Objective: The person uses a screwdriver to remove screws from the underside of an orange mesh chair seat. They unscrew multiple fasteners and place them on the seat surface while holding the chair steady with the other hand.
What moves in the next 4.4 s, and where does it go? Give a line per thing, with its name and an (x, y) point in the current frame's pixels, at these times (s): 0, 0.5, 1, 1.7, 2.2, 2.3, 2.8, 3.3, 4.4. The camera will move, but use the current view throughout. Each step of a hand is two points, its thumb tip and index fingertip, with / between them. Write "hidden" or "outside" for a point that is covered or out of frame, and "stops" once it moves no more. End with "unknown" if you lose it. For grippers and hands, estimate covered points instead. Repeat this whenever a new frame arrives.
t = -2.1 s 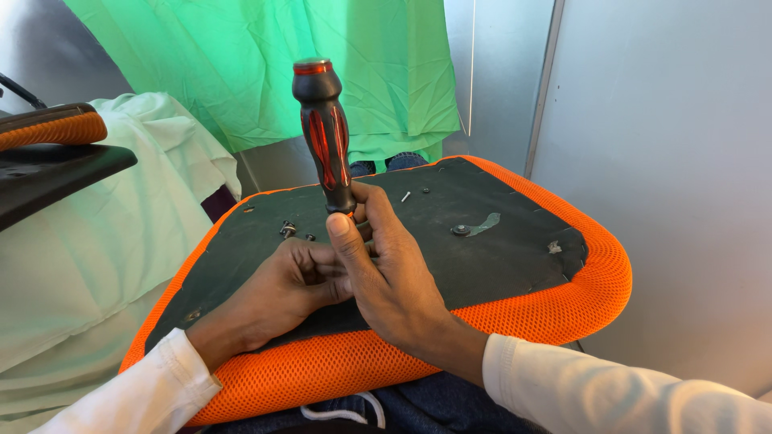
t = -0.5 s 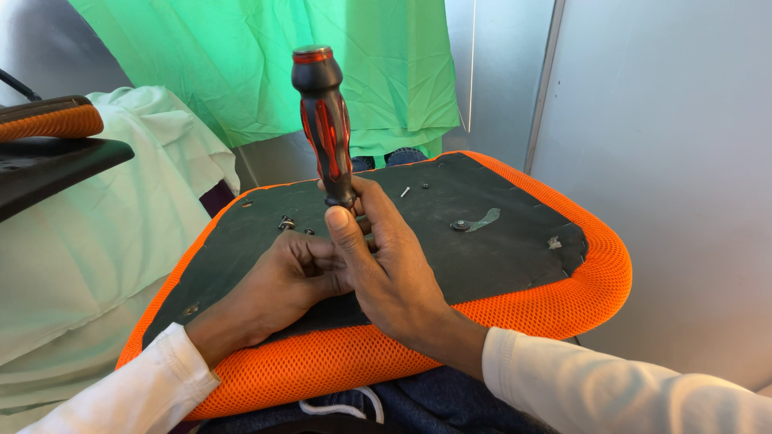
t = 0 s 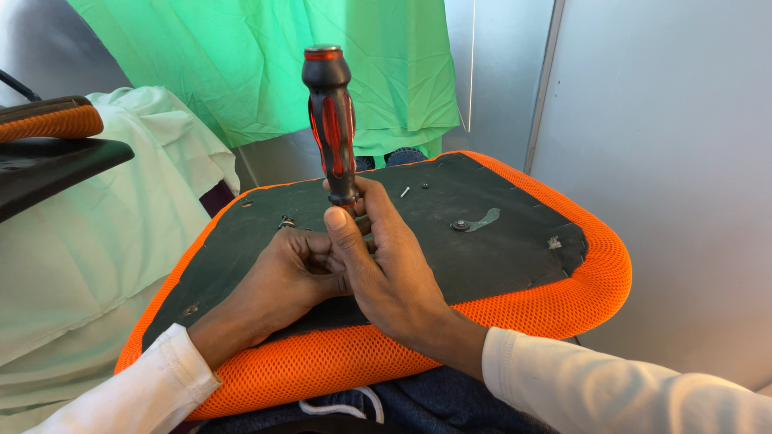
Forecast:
red and black screwdriver: (337, 151) (341, 154) (322, 160) (327, 150) (322, 149) (319, 149) (316, 150) (338, 149) (323, 151)
right hand: (332, 214)/(329, 188) (330, 216)/(340, 174) (324, 229)/(346, 191) (337, 209)/(335, 186) (337, 213)/(339, 189) (333, 213)/(337, 205) (339, 208)/(322, 212) (340, 208)/(343, 196) (337, 208)/(309, 189)

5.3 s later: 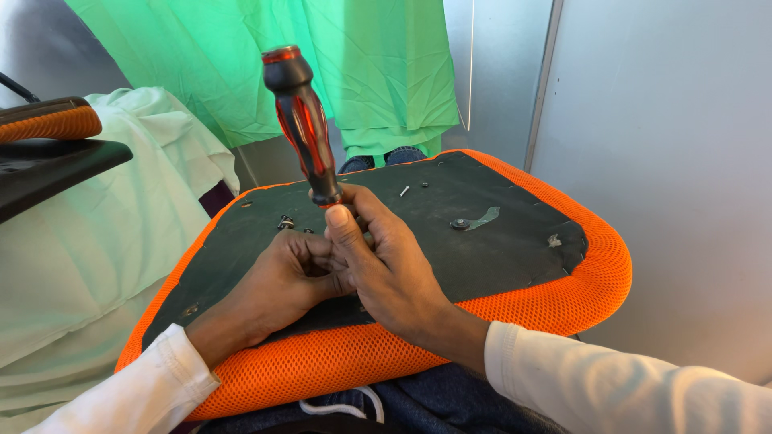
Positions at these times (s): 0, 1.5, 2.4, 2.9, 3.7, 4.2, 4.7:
red and black screwdriver: (314, 151) (347, 152) (340, 148) (310, 159) (334, 148) (324, 149) (324, 147)
right hand: (333, 211)/(314, 198) (335, 213)/(331, 182) (330, 214)/(331, 176) (321, 224)/(305, 191) (338, 218)/(348, 168) (329, 225)/(336, 178) (335, 227)/(334, 178)

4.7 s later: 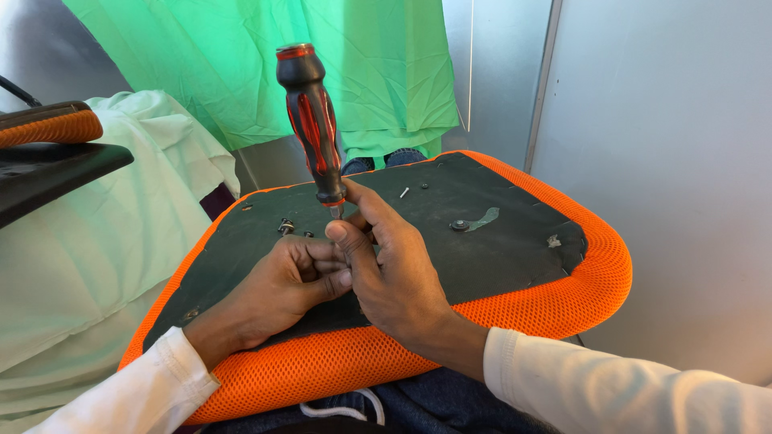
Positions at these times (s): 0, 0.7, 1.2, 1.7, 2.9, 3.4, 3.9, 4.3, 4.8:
red and black screwdriver: (321, 149) (311, 152) (302, 159) (356, 152) (318, 157) (323, 151) (300, 158) (357, 151) (324, 151)
left hand: (352, 281)/(370, 272) (356, 282)/(361, 273) (355, 279)/(358, 268) (359, 279)/(375, 264) (349, 281)/(369, 276) (354, 282)/(366, 274) (359, 277)/(361, 289) (361, 280)/(361, 281) (363, 285)/(368, 280)
right hand: (333, 230)/(331, 181) (323, 228)/(324, 188) (332, 222)/(319, 186) (336, 212)/(328, 184) (331, 216)/(323, 180) (328, 222)/(341, 174) (327, 233)/(326, 185) (334, 219)/(338, 180) (331, 223)/(312, 203)

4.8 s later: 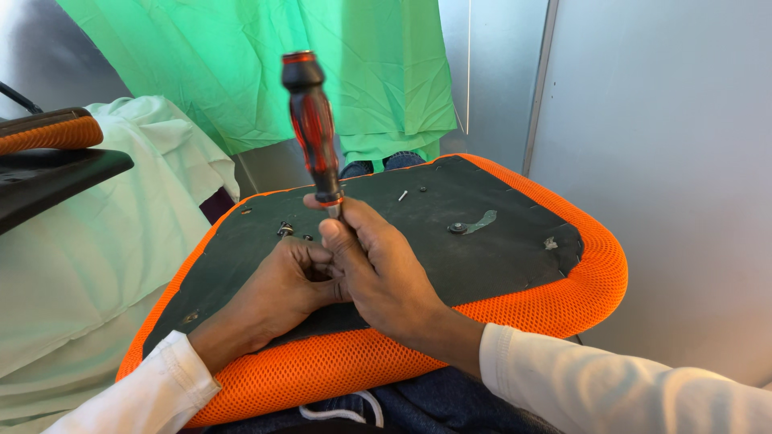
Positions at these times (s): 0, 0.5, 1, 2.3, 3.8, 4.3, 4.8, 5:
red and black screwdriver: (320, 156) (279, 171) (297, 167) (321, 154) (334, 153) (348, 153) (323, 153) (324, 154)
right hand: (327, 226)/(308, 207) (316, 237)/(305, 231) (313, 237)/(312, 223) (301, 212)/(305, 176) (315, 191)/(326, 155) (312, 196)/(326, 149) (318, 192)/(329, 133) (327, 175)/(318, 140)

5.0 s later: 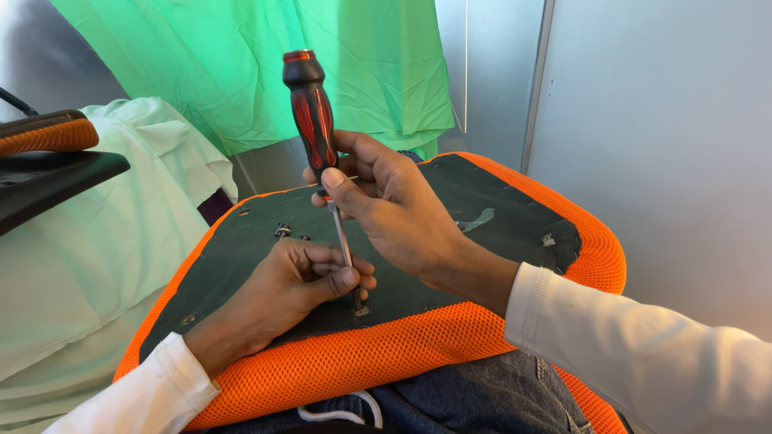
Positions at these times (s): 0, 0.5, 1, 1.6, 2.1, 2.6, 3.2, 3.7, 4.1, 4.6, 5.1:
red and black screwdriver: (320, 153) (326, 152) (310, 156) (313, 155) (336, 152) (339, 151) (329, 152) (322, 152) (333, 155) (334, 155) (325, 154)
left hand: (359, 275)/(372, 272) (356, 276)/(372, 264) (355, 273)/(353, 277) (358, 279)/(357, 279) (361, 281)/(365, 278) (358, 282)/(367, 277) (355, 284)/(371, 271) (360, 288)/(365, 278) (362, 287)/(374, 268) (357, 280)/(372, 270) (358, 283)/(368, 270)
right hand: (323, 174)/(314, 139) (328, 165)/(320, 126) (307, 190)/(315, 138) (310, 189)/(318, 143) (318, 185)/(323, 143) (314, 185)/(318, 153) (311, 195)/(323, 142) (324, 180)/(323, 140) (331, 178)/(326, 144) (327, 180)/(311, 161) (323, 185)/(322, 135)

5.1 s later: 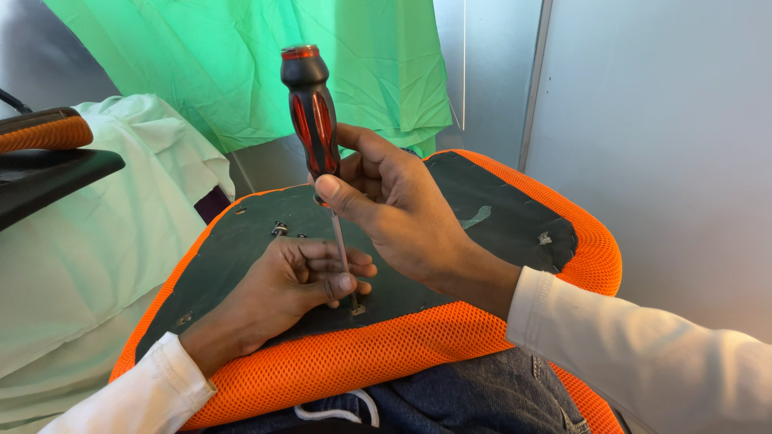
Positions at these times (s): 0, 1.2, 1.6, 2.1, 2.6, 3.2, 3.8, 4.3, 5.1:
red and black screwdriver: (321, 152) (317, 155) (341, 154) (334, 153) (312, 156) (338, 154) (353, 156) (303, 166) (321, 156)
left hand: (354, 282)/(365, 269) (354, 283)/(366, 270) (355, 288)/(353, 283) (350, 283)/(363, 280) (350, 280)/(362, 276) (344, 280)/(363, 270) (351, 279)/(356, 276) (353, 287)/(350, 286) (356, 289)/(356, 282)
right hand: (318, 183)/(318, 132) (329, 172)/(316, 130) (304, 192)/(310, 145) (321, 173)/(314, 143) (322, 174)/(306, 127) (309, 183)/(308, 137) (308, 184)/(329, 139) (278, 221)/(295, 125) (301, 197)/(319, 119)

